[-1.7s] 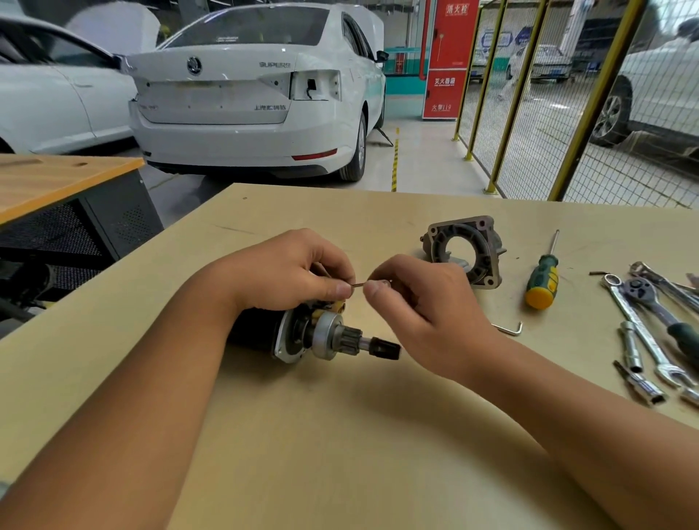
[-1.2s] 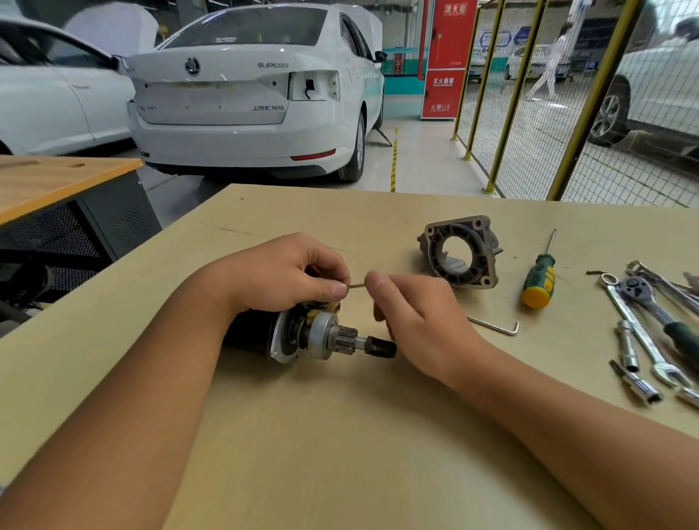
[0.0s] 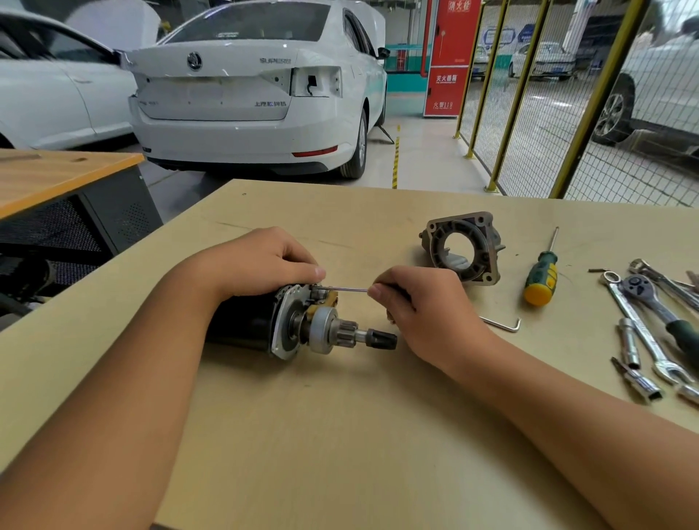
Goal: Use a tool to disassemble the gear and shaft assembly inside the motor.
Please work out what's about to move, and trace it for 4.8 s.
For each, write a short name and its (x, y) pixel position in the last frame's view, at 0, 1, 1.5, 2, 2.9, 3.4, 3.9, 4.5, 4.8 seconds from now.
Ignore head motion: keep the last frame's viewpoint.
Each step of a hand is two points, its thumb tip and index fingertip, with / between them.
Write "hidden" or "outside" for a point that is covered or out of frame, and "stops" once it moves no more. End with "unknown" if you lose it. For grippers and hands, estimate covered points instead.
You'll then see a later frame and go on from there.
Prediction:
black starter motor with gear and shaft: (293, 323) (292, 327) (292, 326) (289, 332) (289, 339) (288, 339) (289, 338) stops
small silver hex key: (356, 290) (360, 294) (354, 293) (352, 302) (370, 297) (370, 313) (370, 295) (357, 294) (359, 289)
left hand: (324, 270)/(325, 279) (322, 273)/(332, 279) (322, 272)/(332, 279) (319, 272)/(326, 290) (328, 298)/(338, 305) (334, 299)/(343, 307) (331, 293)/(336, 302) (328, 289)/(337, 297) (327, 294)/(341, 280)
right hand: (372, 284)/(371, 292) (377, 264)/(352, 300) (369, 286)/(353, 292) (354, 298)/(363, 312) (372, 316)/(367, 313) (377, 316)/(369, 320) (381, 306)/(376, 309) (377, 290)/(361, 290) (378, 263)/(369, 291)

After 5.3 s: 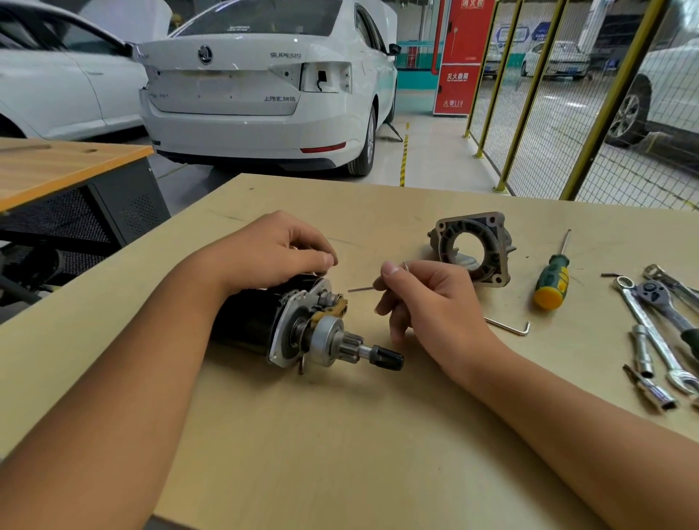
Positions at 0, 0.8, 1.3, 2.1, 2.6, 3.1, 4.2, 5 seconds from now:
black starter motor with gear and shaft: (297, 326) (299, 314) (297, 288) (303, 291) (300, 294) (300, 295) (298, 297) (302, 301)
left hand: (333, 262)/(342, 265) (278, 356)/(340, 276) (276, 275)/(330, 252) (350, 269)/(329, 258) (343, 270)/(344, 253) (337, 272)/(348, 266) (342, 276)/(356, 268) (348, 281)/(354, 278)
right hand: (387, 263)/(377, 294) (382, 273)/(375, 298) (385, 264)/(381, 299) (379, 280)/(379, 298) stops

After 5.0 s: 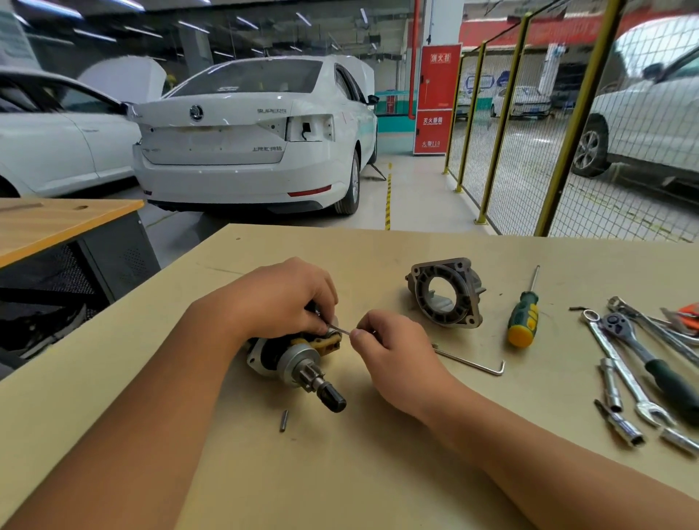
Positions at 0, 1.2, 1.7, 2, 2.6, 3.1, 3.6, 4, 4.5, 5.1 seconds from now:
right hand: (355, 329)/(356, 348) (358, 331)/(358, 349) (352, 330)/(357, 349) (352, 333)/(357, 349) (350, 333)/(357, 349) (342, 335)/(357, 331) (351, 340)/(367, 352) (340, 336)/(355, 344) (349, 324)/(372, 354) (354, 322)/(389, 357)

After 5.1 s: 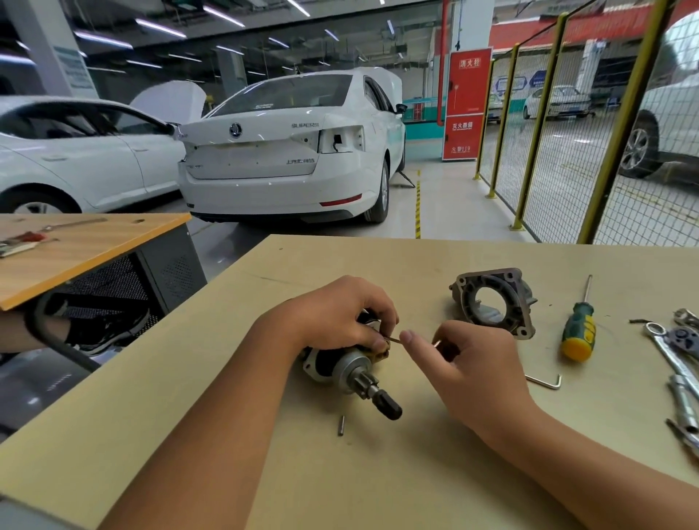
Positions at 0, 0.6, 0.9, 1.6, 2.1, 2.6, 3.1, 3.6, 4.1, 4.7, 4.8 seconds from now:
small silver hex key: (396, 341) (396, 345) (407, 352) (406, 339) (401, 340) (412, 356) (411, 351) (396, 347) (390, 350) stops
left hand: (382, 346)/(389, 339) (383, 347)/(389, 345) (381, 346)/(386, 344) (381, 346)/(384, 340) (380, 339)/(393, 339) (381, 346)/(389, 340) (379, 344)/(386, 340) (382, 344)/(387, 339) (367, 314)/(379, 315) (369, 317)/(371, 323) (370, 317)/(370, 325)
right hand: (408, 332)/(442, 367) (400, 336)/(438, 366) (420, 330)/(434, 371) (406, 342)/(413, 353) (412, 337)/(419, 348) (412, 323)/(417, 350) (411, 318)/(405, 362) (397, 340)/(403, 364) (393, 354)/(403, 366) (400, 347)/(415, 366) (398, 350)/(409, 364)

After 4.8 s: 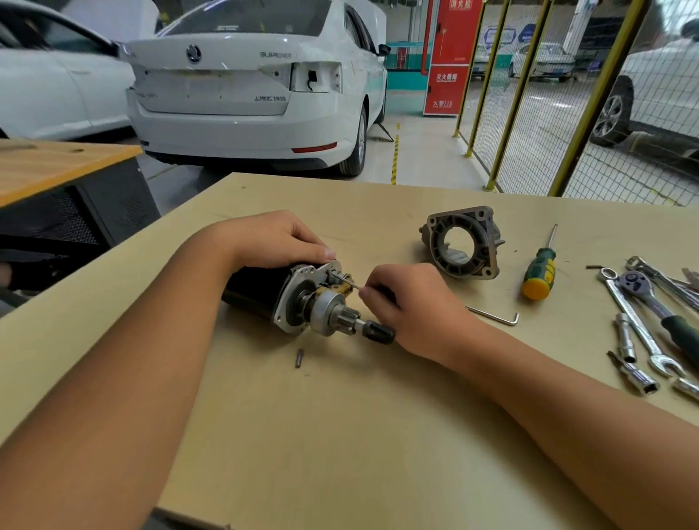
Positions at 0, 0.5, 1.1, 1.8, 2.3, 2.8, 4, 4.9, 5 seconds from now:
small silver hex key: (353, 285) (352, 275) (349, 276) (345, 274) (347, 278) (350, 282) (348, 278) (340, 278) (347, 279)
left hand: (335, 253)/(335, 262) (339, 250)/(330, 267) (341, 266)/(346, 266) (365, 236)/(341, 268) (351, 241)/(341, 256) (328, 267)/(335, 266) (322, 261)/(342, 266) (337, 265)/(351, 265) (338, 270)/(355, 275)
right hand: (363, 286)/(373, 301) (359, 274)/(369, 280) (349, 279)/(364, 282) (350, 270)/(354, 272) (349, 277)/(356, 283) (360, 278)/(365, 291) (350, 277)/(359, 281) (346, 272)/(351, 275) (344, 273)/(348, 272)

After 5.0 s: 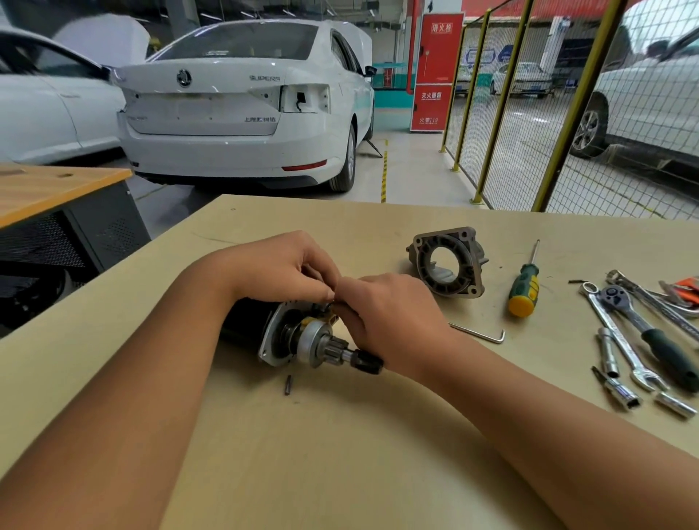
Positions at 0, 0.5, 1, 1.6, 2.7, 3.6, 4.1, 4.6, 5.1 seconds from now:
small silver hex key: (335, 303) (371, 306) (350, 297) (365, 311) (342, 310) (340, 309) (345, 307) (373, 309) (364, 298)
left hand: (326, 294)/(343, 299) (332, 304)/(340, 305) (330, 299)/(338, 301) (331, 303)/(339, 304) (322, 277)/(326, 287) (317, 289)/(328, 285) (325, 298)/(333, 296) (342, 305)/(346, 309) (332, 301)/(340, 305)
right hand: (332, 298)/(336, 296) (329, 288)/(344, 285) (361, 282)/(383, 303) (376, 266)/(368, 309) (349, 311)/(357, 323) (348, 306)/(353, 318) (348, 307)/(353, 309) (336, 303)/(343, 286) (373, 272)/(375, 320)

